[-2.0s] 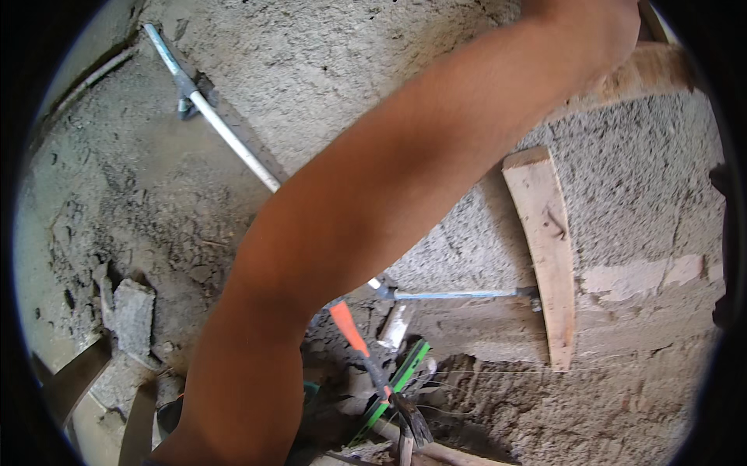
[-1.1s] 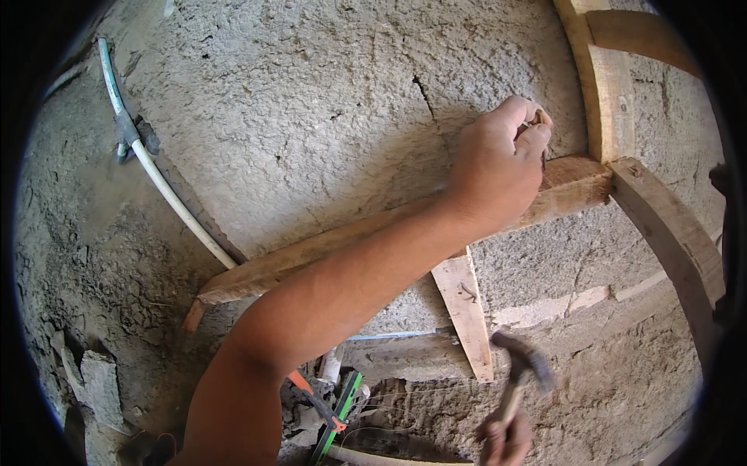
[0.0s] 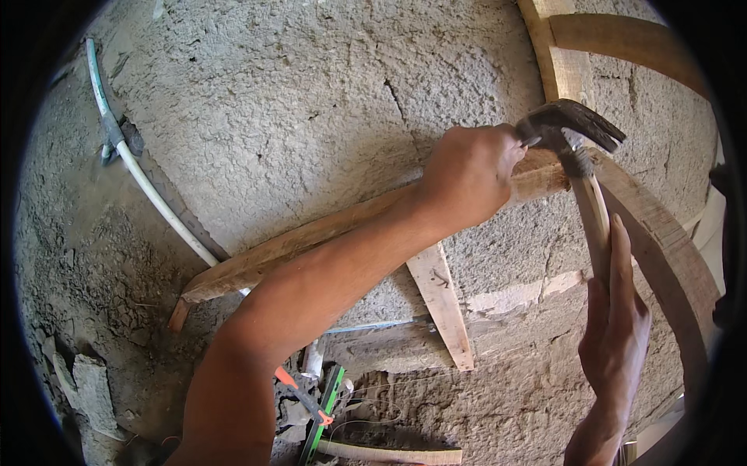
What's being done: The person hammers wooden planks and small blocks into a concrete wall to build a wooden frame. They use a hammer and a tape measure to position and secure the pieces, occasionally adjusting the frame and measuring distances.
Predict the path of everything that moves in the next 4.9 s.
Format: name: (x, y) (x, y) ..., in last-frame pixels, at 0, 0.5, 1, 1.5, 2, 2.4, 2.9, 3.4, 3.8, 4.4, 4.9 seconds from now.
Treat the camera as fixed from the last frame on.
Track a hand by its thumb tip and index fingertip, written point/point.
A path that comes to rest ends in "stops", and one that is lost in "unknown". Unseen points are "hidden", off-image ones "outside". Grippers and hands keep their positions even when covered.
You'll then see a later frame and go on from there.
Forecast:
claw hammer with wooden handle: (589, 204) (667, 195) (697, 314) (661, 211) (594, 207) (624, 215) (678, 360) (560, 212) (589, 204) (559, 205) (499, 352)
left hand: (518, 149)/(503, 160) (517, 153)/(501, 165) (442, 197)/(439, 179) (438, 195)/(443, 188) (437, 193)/(443, 192) (437, 195)/(443, 196) (441, 193)/(444, 195) (437, 194)/(442, 191) (436, 192)/(441, 192) (434, 197)/(440, 194) (430, 204)/(444, 185)
right hand: (606, 289)/(627, 236) (602, 294)/(626, 238) (638, 326)/(673, 280) (603, 298)/(624, 250) (596, 289)/(617, 237) (614, 302)/(640, 250) (616, 309)/(644, 263) (569, 292)/(596, 245) (569, 274)/(592, 229) (568, 274)/(581, 231) (483, 369)/(498, 343)

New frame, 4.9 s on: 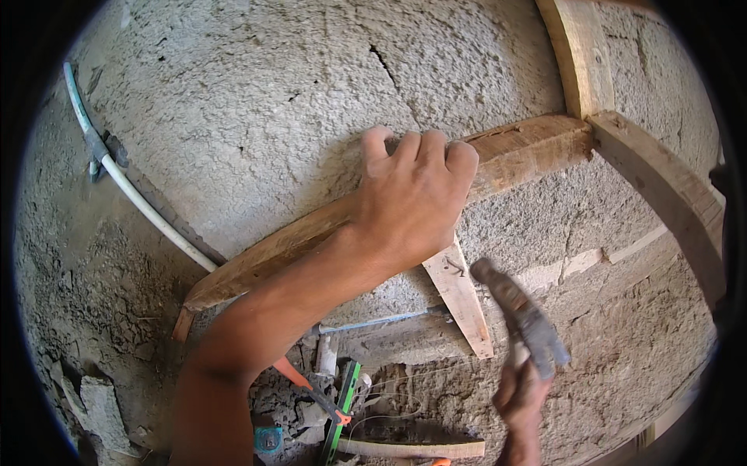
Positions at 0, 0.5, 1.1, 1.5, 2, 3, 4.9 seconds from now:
claw hammer with wooden handle: (522, 344) (455, 302) (455, 193) (443, 190) (466, 211) (273, 418) hidden
left hand: (438, 187)/(452, 164) (431, 174)/(420, 132) (418, 167)/(407, 130) (408, 164)/(397, 128) (417, 170)/(406, 132) (392, 122)/(364, 100) (325, 243)/(315, 227)
right hand: (506, 363)/(520, 335) (429, 336)/(442, 303) (456, 243)/(475, 216) (436, 236)/(450, 206) (444, 243)/(488, 218) (293, 441)/(292, 424) outside

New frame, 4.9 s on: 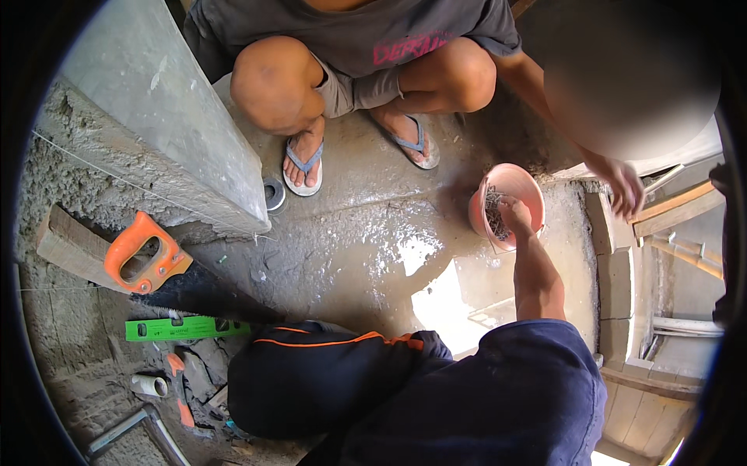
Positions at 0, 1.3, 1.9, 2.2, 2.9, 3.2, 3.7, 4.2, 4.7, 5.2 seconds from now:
claw hammer with wooden handle: hidden outside (225, 380) (223, 384) (198, 456) outside hidden hidden hidden hidden
right hand: (504, 204)/(501, 203) outside (235, 385)/(220, 370) (237, 389)/(219, 374) (210, 459)/(195, 452) outside unknown

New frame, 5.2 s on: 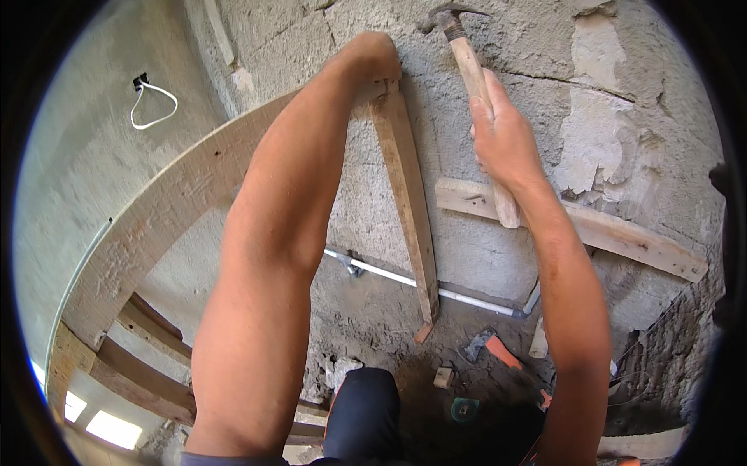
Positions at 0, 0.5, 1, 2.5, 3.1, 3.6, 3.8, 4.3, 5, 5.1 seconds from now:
claw hammer with wooden handle: (476, 91) (465, 98) (451, 99) (428, 109) (482, 47) (499, 81) (427, 126) (454, 92) (435, 77) (455, 52)
left hand: (394, 74)/(388, 65) (400, 78)/(381, 62) (399, 76)/(380, 65) (418, 135)/(398, 130) stops
right hand: (472, 114)/(482, 95) (469, 115)/(478, 90) (466, 98)/(472, 77) (449, 111)/(459, 97) (499, 59)/(514, 47) (521, 71)/(536, 51) (465, 108)/(472, 92) (490, 94)/(498, 73) (475, 72)/(492, 54) (494, 31)/(517, 13)

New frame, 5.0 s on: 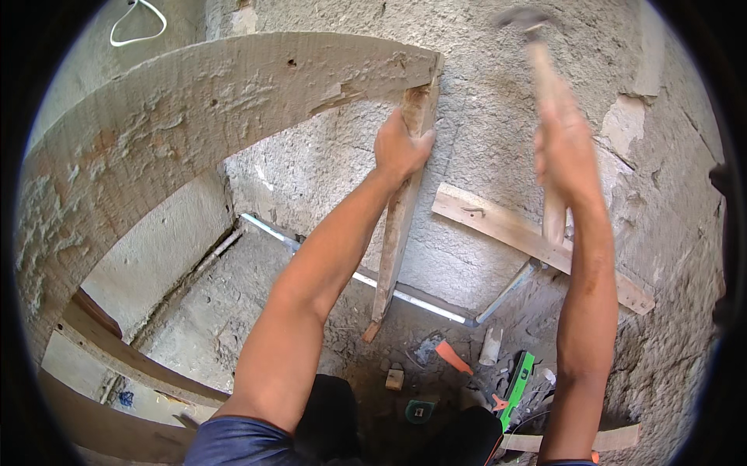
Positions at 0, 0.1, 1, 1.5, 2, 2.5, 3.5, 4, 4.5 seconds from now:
claw hammer with wooden handle: (549, 105) (586, 100) (512, 128) (572, 114) (493, 143) (541, 120) (484, 328) (461, 374) (444, 395)
right hand: (541, 104)/(549, 91) (581, 84)/(591, 74) (510, 135)/(513, 115) (537, 116)/(549, 102) (502, 133)/(507, 110) (530, 128)/(541, 113) (464, 325)/(462, 319) (443, 369)/(446, 364) (441, 378)/(438, 380)

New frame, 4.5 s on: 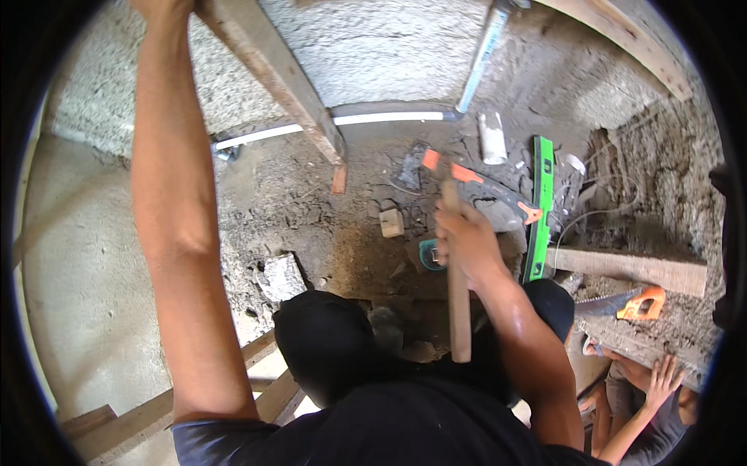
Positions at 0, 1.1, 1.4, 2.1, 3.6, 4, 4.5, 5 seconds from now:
claw hammer with wooden handle: (453, 233) (506, 262) (503, 254) (507, 252) (493, 280) (507, 277) (515, 277) (548, 255)
small wooden block: (391, 223) (306, 82) outside outside (245, 10) hidden hidden hidden
right hand: (439, 212)/(436, 214) (498, 265)/(488, 245) (497, 266)/(486, 245) (500, 270)/(492, 249) (486, 266)/(487, 257) (499, 289)/(509, 263) (511, 292)/(528, 241) (526, 277)/(555, 248)

